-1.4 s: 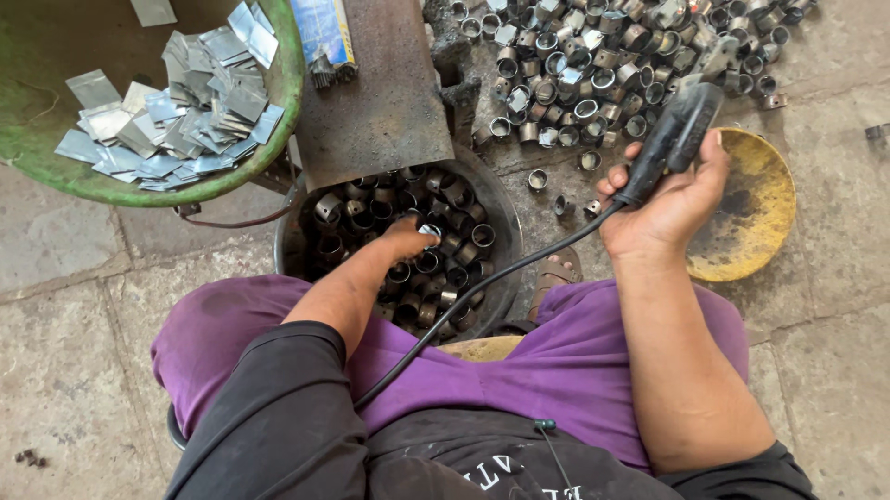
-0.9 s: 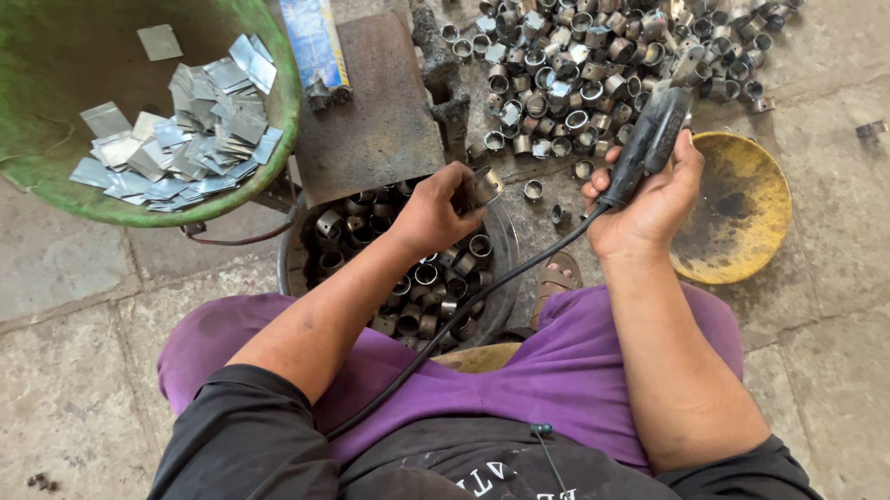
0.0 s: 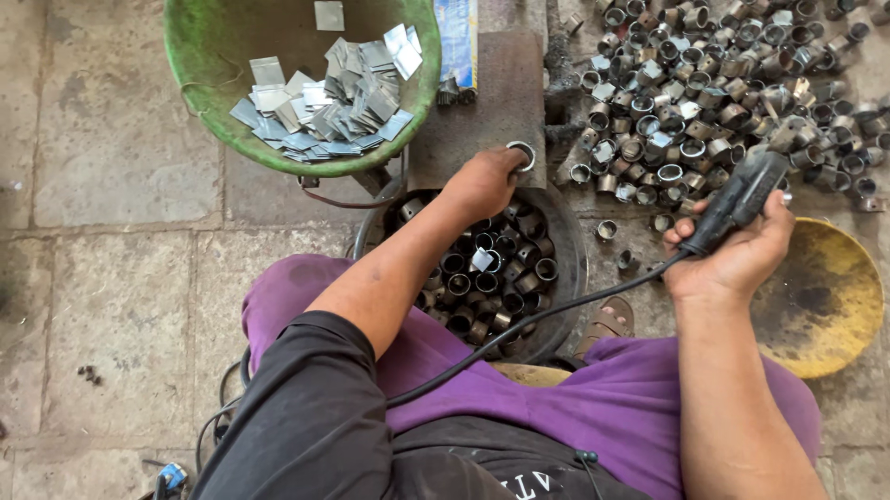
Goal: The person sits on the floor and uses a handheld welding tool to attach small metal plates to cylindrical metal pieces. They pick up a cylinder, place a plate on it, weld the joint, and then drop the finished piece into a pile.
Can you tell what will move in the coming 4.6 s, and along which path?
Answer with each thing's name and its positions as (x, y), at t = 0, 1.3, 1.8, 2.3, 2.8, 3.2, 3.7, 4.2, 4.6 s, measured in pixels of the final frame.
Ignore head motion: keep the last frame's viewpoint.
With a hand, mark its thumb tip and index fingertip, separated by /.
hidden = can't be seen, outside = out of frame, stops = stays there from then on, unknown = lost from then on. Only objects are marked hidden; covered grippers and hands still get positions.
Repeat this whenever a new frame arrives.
black welding electrode holder: (740, 194) (728, 195) (702, 195) (656, 188) (627, 190) (584, 210) (577, 212) (574, 208) (613, 198)
small square metal plate: hidden (388, 92) (502, 132) (525, 156) stops
left hand: (515, 177)/(526, 162) (392, 115)/(372, 99) (485, 149)/(482, 116) (511, 178)/(511, 146) (513, 179)/(512, 160) (514, 178)/(512, 168) (515, 179)/(512, 169) (508, 178)/(505, 153) (508, 160)/(509, 132)
right hand: (788, 197)/(729, 198) (766, 195)/(721, 194) (736, 194)/(698, 196) (666, 194)/(661, 185) (607, 214)/(638, 188) (557, 235)/(601, 201) (547, 239)/(590, 202) (545, 234)/(584, 203) (603, 209)/(619, 180)

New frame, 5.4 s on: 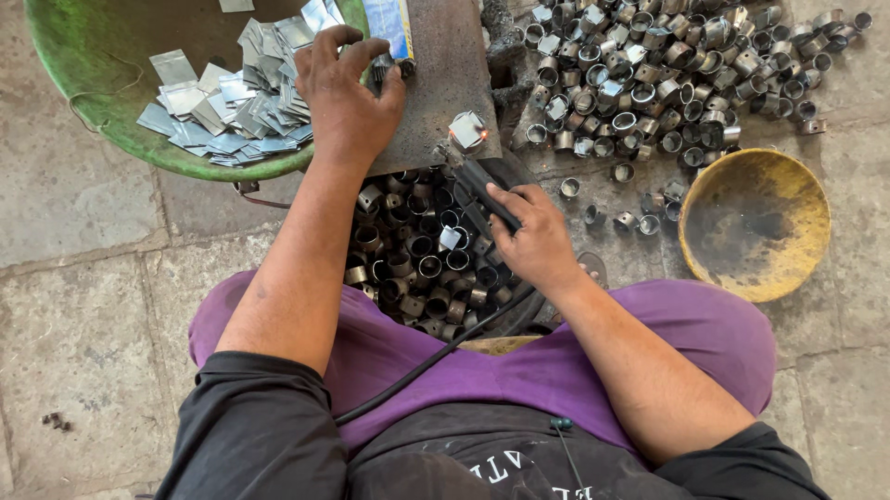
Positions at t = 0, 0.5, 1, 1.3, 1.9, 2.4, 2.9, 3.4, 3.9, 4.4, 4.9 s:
black welding electrode holder: (485, 192) (483, 187) (566, 120) (603, 140) (652, 131) (767, 141) (743, 143) (715, 144) (695, 140) (689, 146) (687, 139)
short metal cylinder: (469, 133) (469, 133) (469, 133) (469, 133) (459, 124) (683, 65) hidden hidden hidden hidden hidden
short metal cylinder: hidden hidden hidden hidden hidden hidden hidden (491, 156) (460, 135) stops
left hand: (392, 77)/(384, 50) (391, 75)/(382, 48) (405, 85)/(395, 38) (455, 159)/(467, 89) (463, 164)/(463, 104) (500, 234)/(512, 212) (439, 203)/(451, 188) (487, 162)/(480, 145) (449, 134)/(445, 115) (333, 101)/(346, 71) (287, 114)/(311, 91)
right hand: (493, 218)/(490, 188) (494, 216)/(490, 185) (571, 167)/(588, 134) (615, 167)/(615, 142) (669, 158)/(655, 135) (790, 164)/(741, 147) (772, 168)/(731, 157) (740, 162)/(704, 157) (717, 158)/(681, 157) (714, 159)/(681, 157) (709, 158)/(674, 156)

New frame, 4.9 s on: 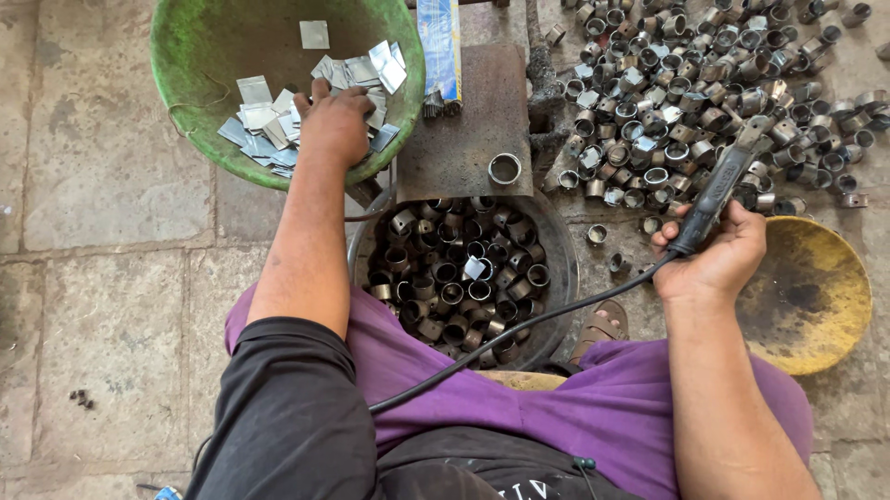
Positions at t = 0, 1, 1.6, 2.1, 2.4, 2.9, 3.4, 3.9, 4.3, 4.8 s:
black welding electrode holder: (720, 186) (706, 190) (679, 189) (649, 193) (615, 195) (573, 214) (562, 220) (558, 218) stops
small square metal plate: hidden (383, 90) (509, 164) (510, 162) (511, 163) stops
left hand: (350, 130)/(374, 113) (394, 111)/(382, 98) (511, 187)/(501, 141) (507, 187)/(498, 133) (508, 185)/(500, 147) (510, 184)/(499, 171) (507, 185)/(498, 173) (506, 185)/(498, 174) (505, 188)/(497, 172) (494, 189)/(495, 171)
right hand: (741, 205)/(708, 200) (725, 204)/(696, 201) (703, 204)/(674, 200) (652, 202)/(656, 189) (593, 226)/(626, 189) (543, 248)/(588, 203) (533, 251)/(575, 207) stops

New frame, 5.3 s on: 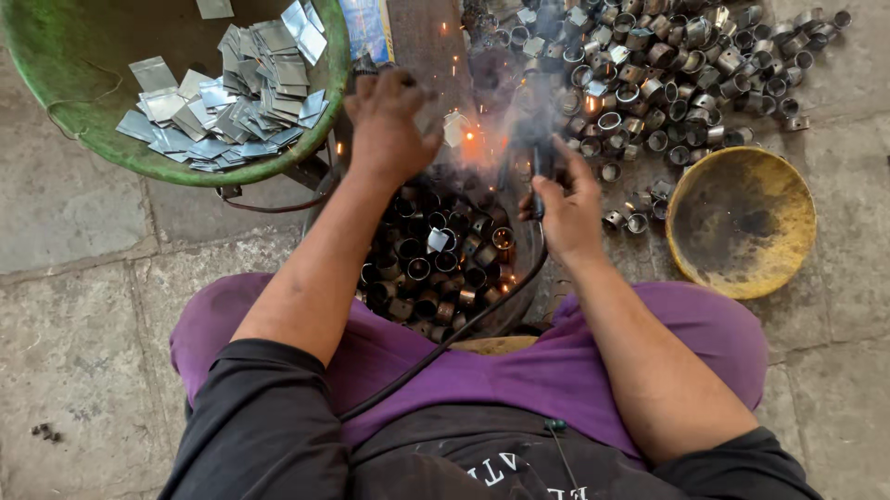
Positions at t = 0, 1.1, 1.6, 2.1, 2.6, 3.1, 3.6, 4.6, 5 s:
black welding electrode holder: (541, 156) (468, 183) (528, 147) (594, 134) (659, 126) (769, 151) (723, 153) (607, 141) (610, 150)
short metal cylinder: (456, 132) (456, 132) (456, 132) (456, 132) (456, 161) hidden hidden hidden hidden
small square metal plate: (455, 129) (455, 129) (455, 129) (455, 129) (457, 158) hidden hidden hidden hidden
left hand: (437, 126)/(429, 101) (385, 75)/(373, 56) (386, 69)/(371, 44) (446, 164)/(454, 95) (453, 188)/(456, 139) (472, 232)/(479, 210) (442, 211)/(448, 198) (447, 173)/(457, 144) (293, 101)/(286, 62)
right hand: (531, 181)/(544, 142) (484, 219)/(480, 187) (528, 182)/(542, 146) (597, 162)/(612, 136) (666, 157)/(655, 138) (799, 173)/(740, 151) (765, 171)/(708, 159) (629, 138)/(599, 158) (621, 145)/(602, 161)

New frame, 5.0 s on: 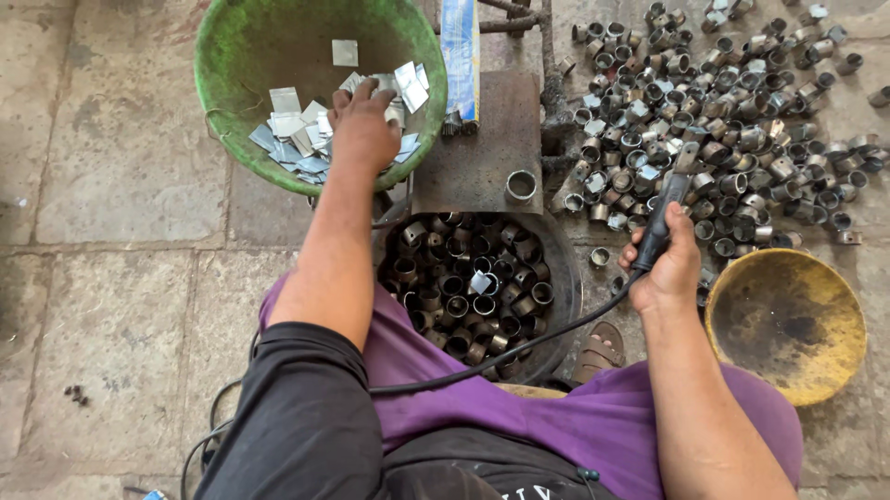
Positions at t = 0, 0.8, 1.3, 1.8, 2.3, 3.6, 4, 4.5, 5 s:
black welding electrode holder: (666, 211) (653, 211) (611, 204) (605, 206) (572, 222) (577, 210) (571, 212) (537, 227) (538, 225)
small square metal plate: hidden (403, 104) (527, 175) (527, 174) (529, 168) hidden (551, 173) stops
left hand: (395, 128)/(396, 97) (402, 128)/(394, 115) (518, 194)/(513, 166) (515, 196)/(511, 153) (516, 190)/(511, 180) (507, 201)/(505, 177) (474, 107)/(465, 90) (451, 100)/(435, 121) (455, 98)/(443, 101)
right hand: (678, 207)/(657, 220) (667, 210)/(646, 219) (605, 221)/(609, 206) (582, 227)/(612, 203) (547, 247)/(585, 211) (560, 229)/(588, 206) (570, 242)/(586, 204) (540, 260)/(543, 226) (540, 258)/(543, 225)

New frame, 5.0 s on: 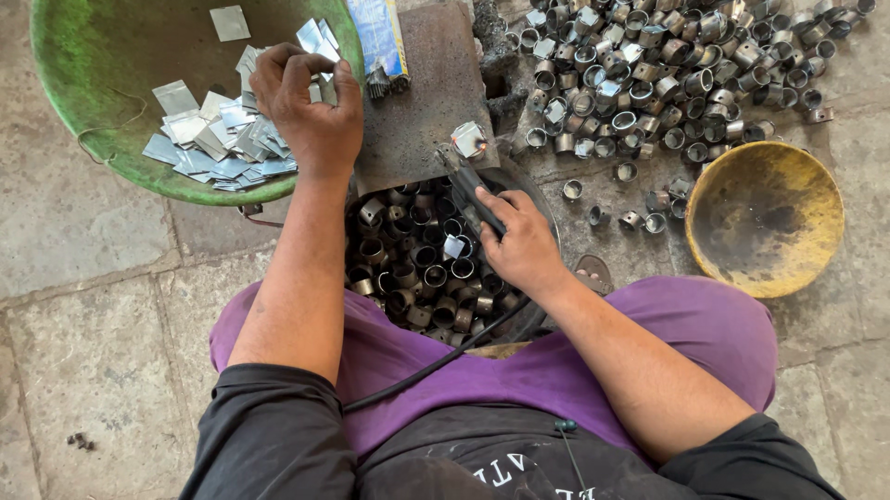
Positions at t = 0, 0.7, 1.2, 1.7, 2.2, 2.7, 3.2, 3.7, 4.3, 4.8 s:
black welding electrode holder: (474, 192) (472, 189) (613, 123) (621, 131) (738, 134) (733, 131) (717, 130) (708, 134) (697, 134) (685, 132)
short metal cylinder: (470, 142) (470, 142) (470, 142) (469, 134) (575, 95) hidden hidden hidden hidden hidden
small square metal plate: (469, 139) (469, 139) (469, 139) (470, 132) (575, 93) hidden hidden hidden hidden hidden
short metal cylinder: hidden hidden hidden hidden hidden hidden (489, 220) (463, 143) stops
left hand: (343, 68)/(330, 75) (341, 74)/(328, 82) (437, 154)/(432, 75) (467, 154)/(459, 75) (517, 193)/(521, 147) (470, 274)/(464, 257) (500, 238)/(483, 217) (457, 142)/(452, 128) (357, 94)/(350, 68) (287, 132)/(301, 98)
right hand: (484, 226)/(480, 190) (481, 222)/(478, 189) (620, 152)/(621, 116) (635, 155)/(629, 125) (785, 150)/(736, 131) (784, 138)/(721, 130) (762, 131)/(704, 137) (756, 128)/(700, 137) (741, 127)/(690, 134) (726, 126)/(676, 135)

